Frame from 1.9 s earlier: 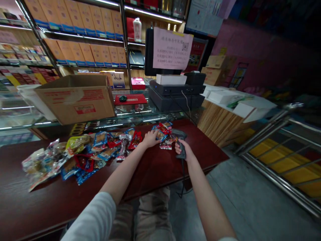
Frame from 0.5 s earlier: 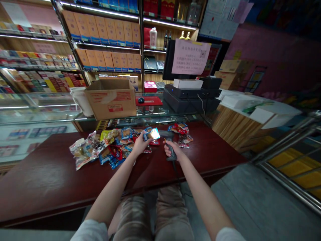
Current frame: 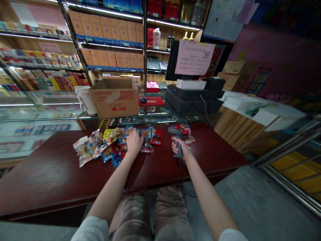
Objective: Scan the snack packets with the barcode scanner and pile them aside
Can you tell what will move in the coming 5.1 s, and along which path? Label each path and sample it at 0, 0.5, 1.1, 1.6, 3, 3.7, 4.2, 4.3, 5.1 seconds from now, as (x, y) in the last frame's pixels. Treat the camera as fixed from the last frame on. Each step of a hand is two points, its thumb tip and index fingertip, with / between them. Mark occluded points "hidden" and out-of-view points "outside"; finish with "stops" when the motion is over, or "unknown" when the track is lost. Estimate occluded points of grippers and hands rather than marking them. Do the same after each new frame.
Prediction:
dark gray barcode scanner: (178, 140) (203, 143) (204, 144) (203, 143) (177, 143) (199, 141) stops
blue-edged snack packet: (139, 133) (146, 132) stops
red snack packet: (184, 130) (184, 130) (182, 129) (176, 129) (161, 133) (136, 131) (135, 134) stops
blue-edged snack packet: hidden hidden hidden hidden (176, 130) (176, 130) (176, 131) (175, 131) (167, 133)
left hand: (142, 136)/(136, 130) (175, 134)/(175, 124) (186, 135)/(178, 125) (182, 132)/(175, 128) (158, 139)/(160, 138) (136, 134)/(136, 130) (178, 135)/(172, 133) (178, 133)/(170, 130) (172, 133)/(169, 128)
right hand: (174, 139)/(173, 139) (200, 140)/(199, 142) (202, 140)/(201, 142) (201, 140)/(200, 142) (173, 141)/(172, 143) (196, 139)/(195, 140) (199, 140)/(197, 141) (199, 140)/(197, 141) (196, 140)/(194, 142)

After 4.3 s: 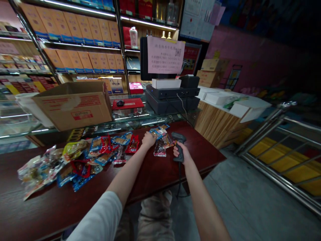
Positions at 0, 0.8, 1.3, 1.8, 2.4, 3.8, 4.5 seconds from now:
dark gray barcode scanner: (179, 145) (177, 146) (146, 150) (156, 146) (176, 144) (164, 146) (157, 149)
blue-edged snack packet: (154, 134) (145, 138) (124, 140) (120, 139) (113, 155) stops
left hand: (157, 136)/(149, 134) (148, 138)/(146, 132) (127, 141)/(125, 135) (118, 142)/(112, 133) (142, 140)/(141, 135) (135, 140)/(135, 134) (135, 145)/(137, 133)
right hand: (176, 142)/(175, 143) (173, 143)/(172, 145) (143, 148)/(141, 150) (152, 145)/(150, 145) (173, 142)/(173, 144) (162, 144)/(161, 144) (154, 148)/(152, 151)

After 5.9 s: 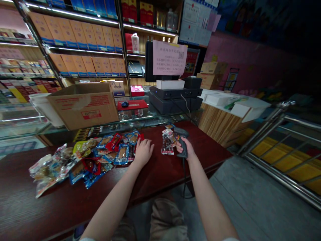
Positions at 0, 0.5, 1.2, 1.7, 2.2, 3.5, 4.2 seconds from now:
dark gray barcode scanner: (183, 141) (185, 142) (182, 145) (182, 147) (183, 146) (186, 143) (183, 146)
clear and pink packet of dark snack: (168, 145) (168, 144) (150, 136) (154, 142) (152, 139) (134, 141) (134, 141)
clear white-topped packet of golden snack: (172, 137) (172, 137) (172, 137) (172, 137) (172, 137) (172, 137) (153, 143)
left hand: (153, 145)/(152, 142) (170, 146)/(163, 144) (147, 141)/(150, 140) (151, 144)/(156, 145) (148, 140)/(149, 137) (170, 137)/(167, 138) (153, 139)/(150, 141)
right hand: (180, 138)/(178, 139) (183, 139)/(181, 140) (179, 142)/(180, 147) (178, 143)/(178, 148) (179, 142)/(182, 149) (183, 138)/(182, 141) (182, 143)/(177, 145)

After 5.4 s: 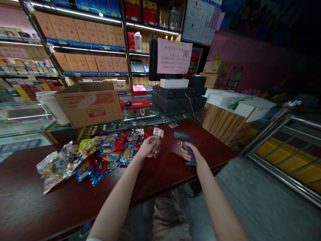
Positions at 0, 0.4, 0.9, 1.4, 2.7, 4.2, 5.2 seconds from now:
dark gray barcode scanner: (186, 146) (186, 146) (187, 145) (192, 142) (180, 147) (170, 151) (102, 153)
clear white-topped packet of golden snack: (156, 143) (137, 136) stops
blue-edged snack packet: (173, 125) (173, 125) (173, 125) (173, 125) (154, 140) (122, 139) (147, 164)
left hand: (157, 142)/(157, 138) (134, 136)/(128, 132) (140, 138)/(137, 134) (171, 130)/(168, 127) (155, 144)/(148, 142) (127, 138)/(123, 133) (99, 147)/(109, 151)
right hand: (184, 143)/(180, 145) (185, 142)/(180, 144) (185, 142)/(180, 143) (191, 137)/(187, 139) (179, 143)/(174, 146) (170, 147)/(166, 151) (137, 141)/(143, 138)

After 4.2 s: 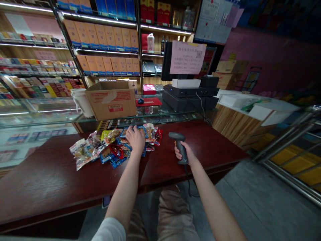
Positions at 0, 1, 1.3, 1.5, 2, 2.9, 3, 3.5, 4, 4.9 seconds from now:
dark gray barcode scanner: (180, 145) (123, 141) (124, 143) (126, 143) (146, 134) (143, 135) (141, 134) (134, 134) (131, 133) (145, 136)
clear white-topped packet of golden snack: (149, 133) (149, 132) (150, 132) (156, 131) (169, 125) (166, 127) (175, 127) (189, 134) stops
blue-edged snack packet: (137, 132) (159, 154) (159, 154) (159, 154) (159, 154) (159, 154) (159, 154) (159, 154) (159, 154) (166, 128)
left hand: (142, 131)/(138, 126) (121, 136)/(128, 140) (121, 138)/(129, 143) (123, 138)/(132, 142) (145, 127)/(152, 133) (142, 128)/(148, 135) (139, 127)/(145, 135) (131, 128)/(139, 131) (129, 124)/(135, 131) (145, 130)/(150, 138)
right hand: (180, 141)/(177, 145) (150, 135)/(155, 132) (151, 138)/(154, 135) (160, 133)/(165, 130) (171, 131)/(173, 127) (172, 133)/(172, 129) (178, 132)/(178, 128) (181, 132)/(184, 128) (158, 155)/(162, 151) (169, 127)/(170, 126)

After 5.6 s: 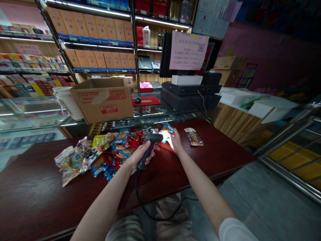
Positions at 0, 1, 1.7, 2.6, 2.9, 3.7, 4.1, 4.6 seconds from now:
dark gray barcode scanner: (149, 147) (128, 138) (145, 143) (136, 141) (128, 140) (130, 139) (133, 139) (144, 143)
clear and pink packet of dark snack: (150, 143) (150, 143) (150, 143) (150, 143) (150, 143) (153, 143) (158, 129) (167, 135)
blue-edged snack packet: (167, 133) (185, 139) (185, 139) (185, 139) (185, 139) (185, 139) (185, 139) hidden
red snack packet: hidden (160, 137) (170, 131) (178, 132) (182, 134) (182, 134) (182, 134) hidden
left hand: (150, 141)/(154, 148) (126, 129)/(134, 134) (145, 136)/(150, 143) (136, 133)/(142, 141) (126, 129)/(132, 136) (128, 130)/(134, 137) (132, 131)/(139, 141) (144, 136)/(150, 143)
right hand: (166, 131)/(169, 131) (159, 141)/(163, 139) (173, 130)/(177, 130) (180, 131)/(183, 127) (173, 133)/(175, 126) (158, 142)/(163, 134) (167, 132)/(171, 128) (180, 126)/(171, 128)

